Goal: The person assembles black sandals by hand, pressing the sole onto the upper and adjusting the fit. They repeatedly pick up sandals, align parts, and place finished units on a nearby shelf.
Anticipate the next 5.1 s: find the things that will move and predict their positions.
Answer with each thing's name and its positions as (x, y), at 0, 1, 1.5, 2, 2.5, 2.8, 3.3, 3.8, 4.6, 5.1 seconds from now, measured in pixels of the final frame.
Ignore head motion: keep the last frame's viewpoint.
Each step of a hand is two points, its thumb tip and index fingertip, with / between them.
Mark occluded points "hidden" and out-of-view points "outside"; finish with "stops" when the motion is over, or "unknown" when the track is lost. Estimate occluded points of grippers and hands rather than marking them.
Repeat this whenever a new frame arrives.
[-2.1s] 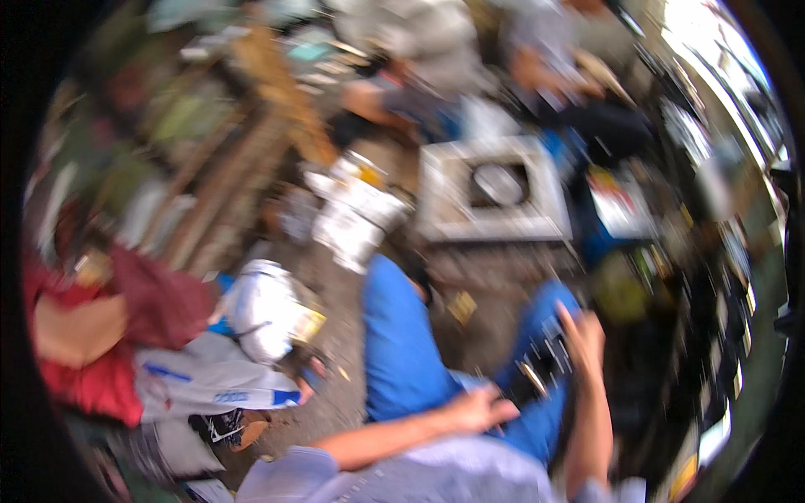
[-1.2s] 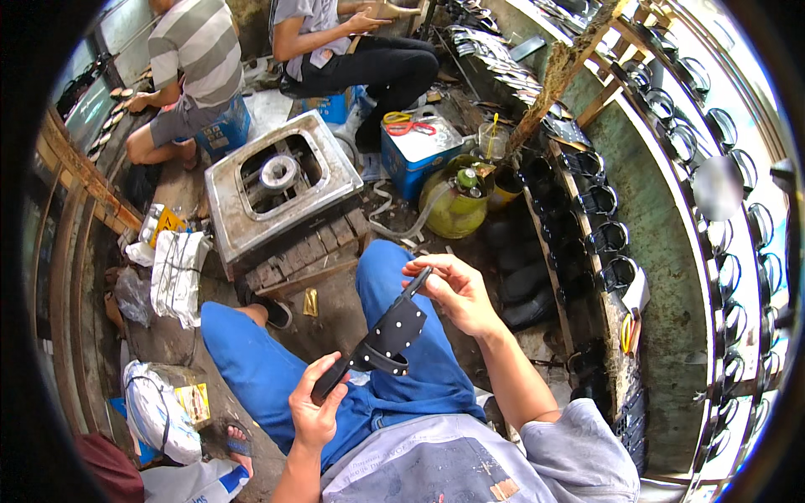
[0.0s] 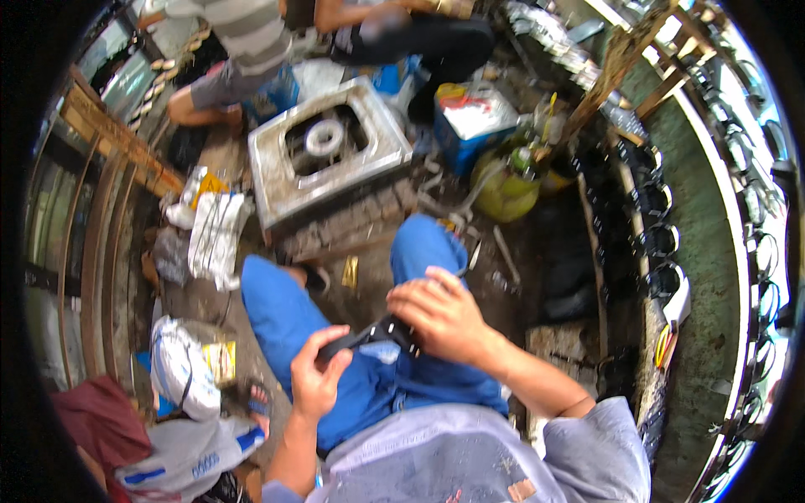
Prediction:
black studded sandal: (381, 334) (366, 342) (264, 375) (294, 376) (314, 369) (330, 356) (353, 337) (347, 326) (361, 331) (370, 330)
left hand: (349, 354)/(341, 334) (360, 353)/(351, 338) (273, 371)/(246, 344) (314, 372)/(288, 352) (321, 364)/(305, 347) (337, 356)/(320, 347) (297, 381)/(294, 351) (295, 360)/(291, 341) (322, 352)/(319, 337) (326, 357)/(323, 343)
right hand: (413, 323)/(395, 306) (403, 332)/(375, 317) (338, 385)/(301, 330) (298, 376)/(284, 353) (307, 385)/(289, 354) (319, 374)/(305, 341) (434, 287)/(419, 258) (413, 283)/(402, 261) (394, 311)/(394, 301) (413, 317)/(400, 299)

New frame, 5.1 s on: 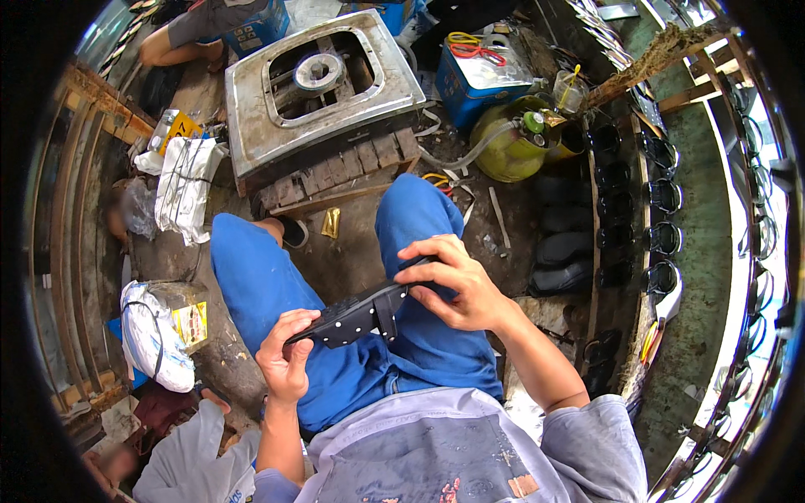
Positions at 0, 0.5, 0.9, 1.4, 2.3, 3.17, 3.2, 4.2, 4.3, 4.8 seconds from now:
black studded sandal: (365, 311) (362, 310) (322, 265) (402, 299) (418, 299) (437, 306) (440, 303) (589, 306) (591, 304) (596, 296)
left hand: (313, 341)/(308, 323) (313, 340)/(310, 323) (277, 339)/(294, 284) (356, 330)/(333, 304) (345, 353)/(333, 322) (426, 312)/(414, 325) (429, 313)/(416, 325) (478, 259)/(491, 257) (480, 259)/(493, 259) (483, 264)/(496, 265)
right hand: (416, 296)/(403, 275) (411, 286)/(398, 275) (397, 294)/(391, 268) (503, 249)/(477, 209) (514, 245)/(479, 215) (468, 235)/(465, 239) (470, 234)/(465, 239) (589, 311)/(580, 308) (595, 304)/(584, 301) (579, 346)/(566, 345)

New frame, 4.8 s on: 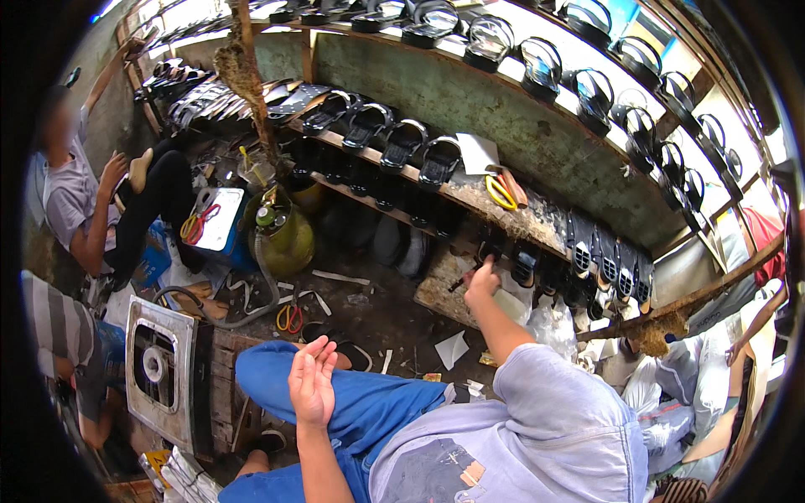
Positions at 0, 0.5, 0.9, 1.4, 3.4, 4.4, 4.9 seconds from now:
black studded sandal upper with tan underside: (491, 241) (409, 280) (236, 348) (321, 419) (161, 395) (246, 431) (308, 451)
black rubber sole: (489, 249) (417, 267) (207, 448) (137, 360) (357, 443) (154, 312) (122, 372)
left hand: (306, 355)/(317, 342) (321, 367)/(325, 352) (238, 432)/(231, 421) (152, 381)/(140, 382) (197, 421)/(176, 429) (283, 468)/(266, 453) (264, 458)/(272, 443)
right hand: (487, 257)/(482, 268) (392, 339)/(382, 313) (293, 421)/(287, 390) (406, 442)/(386, 433) (377, 440)/(352, 443) (164, 326)/(144, 308) (131, 367)/(113, 363)

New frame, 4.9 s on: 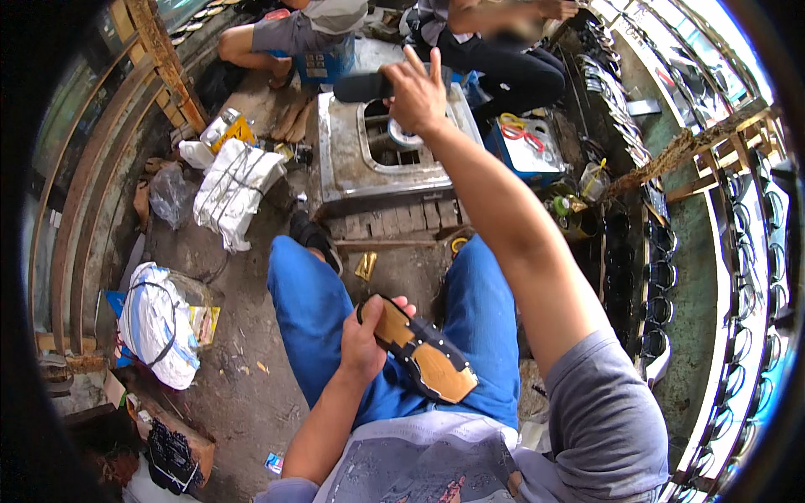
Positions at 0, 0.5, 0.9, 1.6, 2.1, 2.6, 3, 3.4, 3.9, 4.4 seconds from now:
black studded sandal upper with tan underside: (420, 351) (434, 347) (437, 373) (436, 376) (437, 373) (435, 363) (458, 324) (423, 358) (422, 356) (407, 335)
black rubber sole: (380, 86) (483, 364) (448, 371) (454, 373) (442, 378) (421, 374) (452, 319) (402, 375) (406, 371) (395, 356)
left hand: (376, 300)/(396, 302) (392, 295)/(419, 287) (366, 308)/(440, 299) (401, 325)/(445, 307) (406, 335)/(423, 309) (396, 348)/(392, 327) (395, 370)/(383, 334) (385, 367)/(379, 340) (382, 363)/(378, 341) (390, 362)/(390, 331)
right hand: (391, 98)/(387, 71) (490, 350)/(484, 334) (453, 363)/(445, 350) (454, 365)/(444, 352) (445, 379)/(437, 368) (440, 381)/(441, 380) (495, 281)/(483, 297) (448, 324)/(447, 299) (422, 369)/(432, 346) (429, 359)/(452, 301)

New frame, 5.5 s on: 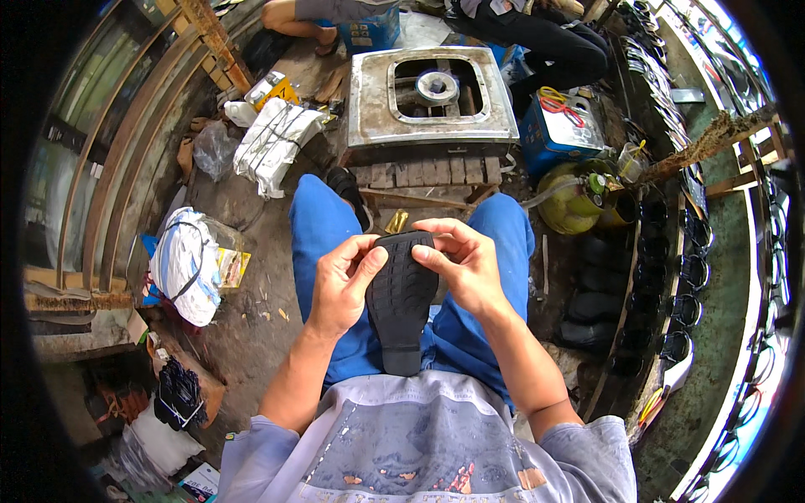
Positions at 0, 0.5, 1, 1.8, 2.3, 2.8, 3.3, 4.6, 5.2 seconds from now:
black studded sandal upper with tan underside: (401, 292) (396, 297) (402, 298) (413, 283) (486, 280) (479, 294) (483, 293) (435, 90) (438, 275)
black rubber sole: (401, 297) (396, 300) (402, 298) (419, 282) hidden hidden hidden hidden hidden
left hand: (383, 249)/(386, 253) (374, 247)/(377, 246) (391, 319)/(386, 305) (429, 357)/(415, 312) (470, 304)/(466, 321) (485, 303)/(475, 313) (462, 349)/(461, 338) (430, 101)/(441, 122) (403, 299)/(410, 269)
right hand: (415, 251)/(415, 226) (404, 216)/(415, 237) (418, 215)/(423, 240) (464, 185)/(431, 213) (546, 207)/(522, 225) (509, 211)/(506, 233) (504, 208)/(503, 225) (491, 251)/(503, 228) (483, 237)/(483, 214)

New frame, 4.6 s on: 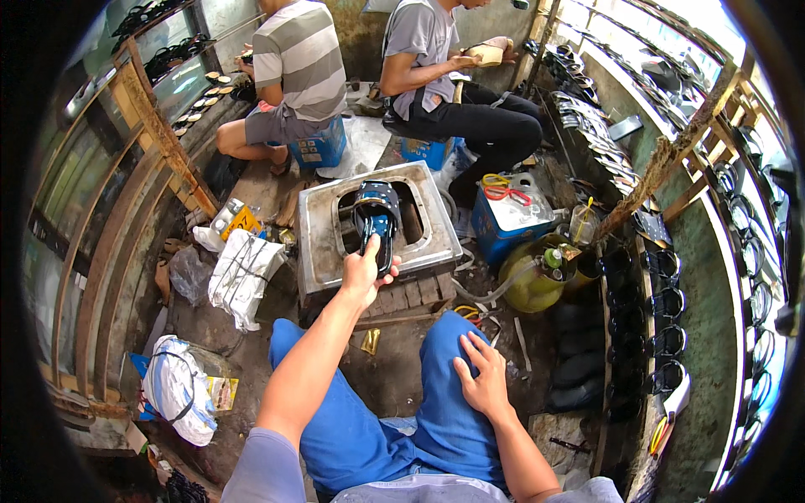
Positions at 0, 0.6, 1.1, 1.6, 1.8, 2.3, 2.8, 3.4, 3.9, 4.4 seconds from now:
black studded sandal upper with tan underside: (377, 221) (405, 405) (403, 418) (401, 410) (407, 409) (396, 412) (392, 418) (391, 417) stops
black rubber sole: hidden hidden (416, 397) (398, 398) (397, 399) (393, 401) (389, 404) stops
left hand: (374, 233)/(389, 251) (380, 424)/(382, 399) (358, 422)/(378, 397) (362, 412)/(384, 384) (392, 415)/(408, 388) (373, 416)/(385, 399) (359, 427)/(368, 411) (355, 428)/(355, 408) (354, 420)/(352, 408) (349, 428)/(341, 413)
right hand: (456, 364)/(464, 340) (435, 371)/(432, 350) (442, 407)/(442, 382) (438, 397)/(431, 386) (440, 397)/(431, 388) (424, 400)/(419, 390) (428, 407)/(423, 396) (430, 404)/(426, 395) (369, 422)/(367, 412) (365, 427)/(361, 421)

